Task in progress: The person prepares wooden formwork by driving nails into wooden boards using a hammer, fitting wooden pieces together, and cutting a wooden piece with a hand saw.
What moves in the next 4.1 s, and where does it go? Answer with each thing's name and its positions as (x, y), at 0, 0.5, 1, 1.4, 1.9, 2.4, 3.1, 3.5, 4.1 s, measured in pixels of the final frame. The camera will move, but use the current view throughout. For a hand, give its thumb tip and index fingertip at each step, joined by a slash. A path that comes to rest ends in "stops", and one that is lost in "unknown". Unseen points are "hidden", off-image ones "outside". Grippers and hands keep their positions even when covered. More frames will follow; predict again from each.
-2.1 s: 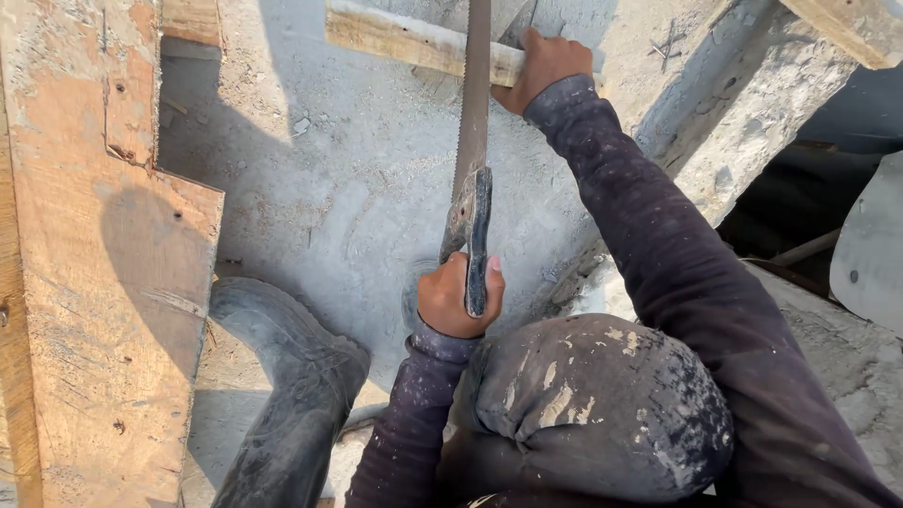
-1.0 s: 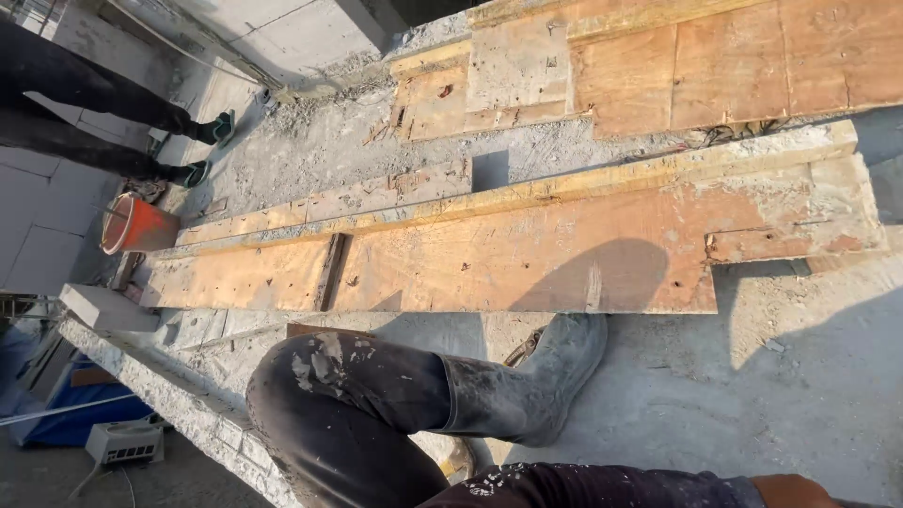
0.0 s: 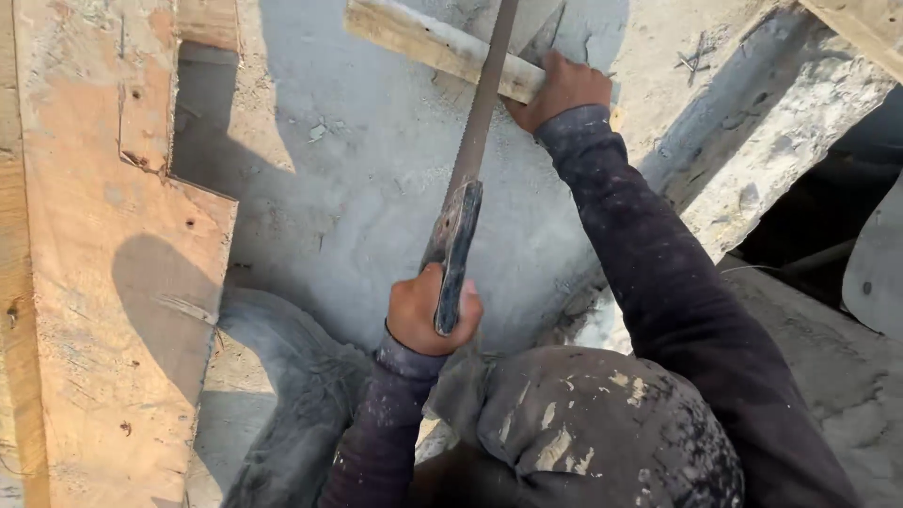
hand saw: (467, 176) (469, 117) (467, 114) (465, 78) (456, 101) (435, 161) (501, 123) (440, 143) (508, 166)
short wooden piece: (459, 54) (458, 36) (453, 37) (452, 23) (468, 27) (457, 18) (515, 16) outside (520, 13)
left hand: (476, 267)/(456, 277) (481, 228)/(458, 236) (475, 218)/(457, 225) (491, 176)/(452, 170) (481, 217)/(442, 210) (463, 285)/(430, 259) (528, 224)/(494, 208) (468, 270)/(448, 261) (512, 288)/(499, 274)
right hand: (508, 89)/(548, 67) (501, 85)/(536, 52) (499, 83)/(533, 47) (498, 76)/(532, 33) (499, 72)/(538, 44) (491, 62)/(524, 25) (515, 46)/(532, 14) (531, 37)/(549, 10) (548, 66)/(593, 49)

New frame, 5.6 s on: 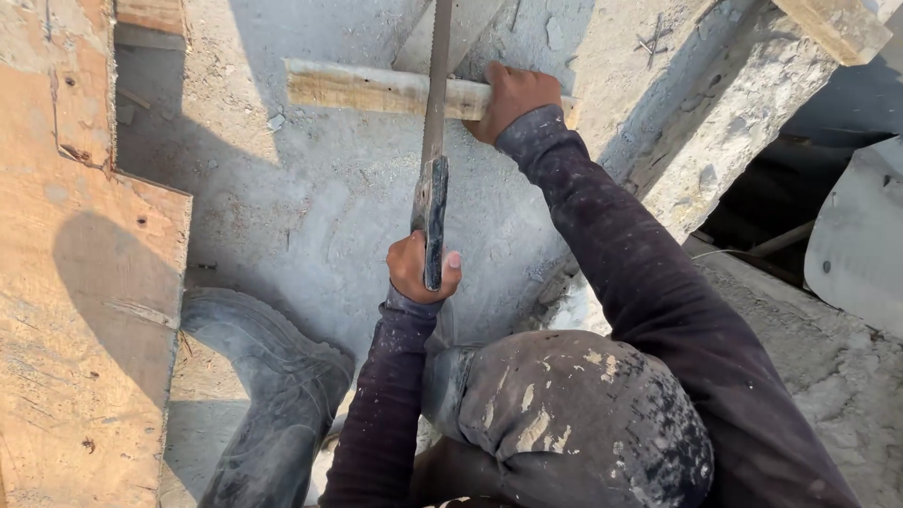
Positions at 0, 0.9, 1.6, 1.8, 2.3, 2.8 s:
hand saw: (433, 148) (468, 124) (455, 114) (428, 165) (439, 161) (459, 105)
short wooden piece: (416, 93) (471, 51) (502, 42) (456, 12) (464, 17) outside
left hand: (459, 250)/(435, 254) (471, 228)/(446, 232) (469, 230)/(434, 225) (444, 294)/(415, 286) (455, 296)/(424, 280) (483, 198)/(468, 175)
right hand: (468, 126)/(492, 97) (500, 93)/(539, 60) (498, 73)/(524, 28) (489, 64)/(516, 22) (498, 70)/(520, 44) (516, 72)/(513, 45)

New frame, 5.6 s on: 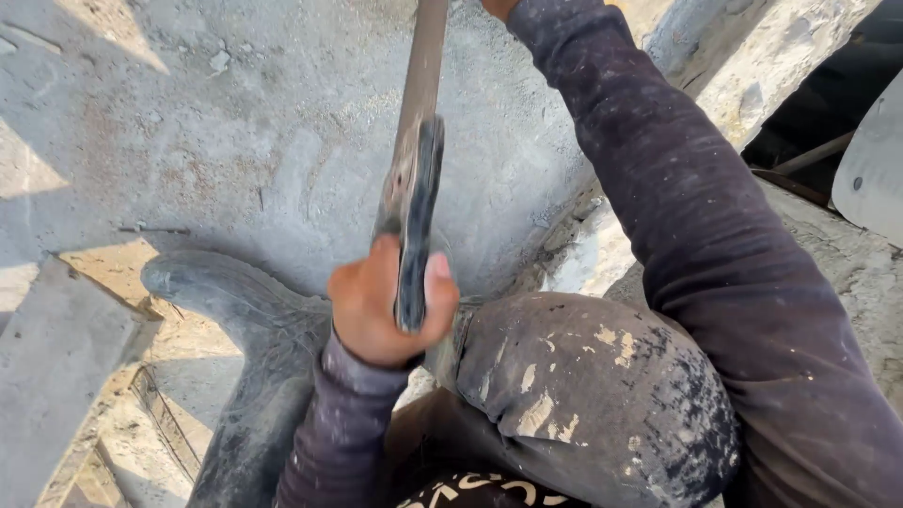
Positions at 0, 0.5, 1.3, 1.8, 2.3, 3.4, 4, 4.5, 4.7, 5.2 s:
hand saw: (419, 134) (407, 86) (388, 64) (365, 60) (361, 127) (370, 114) (354, 137) (349, 206) (333, 117) (346, 71)
short wooden piece: hidden hidden hidden outside outside hidden outside outside (456, 0) outside
left hand: (446, 228)/(416, 240) (434, 189)/(402, 206) (444, 153)/(408, 156) (430, 171)/(397, 177) (427, 248)/(387, 243) (430, 214)/(404, 226) (391, 254)/(362, 267) (390, 329)/(351, 339) (392, 240)/(345, 243) (410, 198)/(362, 195)

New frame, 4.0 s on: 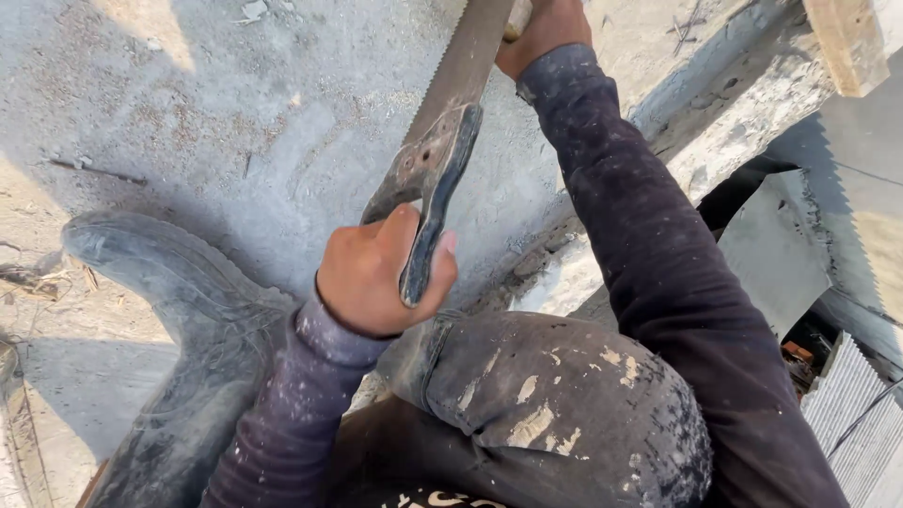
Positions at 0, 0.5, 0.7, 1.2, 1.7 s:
hand saw: (451, 113) (420, 180) (436, 85) (470, 47) (491, 45)
short wooden piece: (516, 20) (511, 21) (509, 21) outside outside
left hand: (449, 239)/(413, 245) (434, 315)/(385, 319) (455, 226)/(399, 216) (484, 189)/(427, 173) (495, 189)/(437, 169)

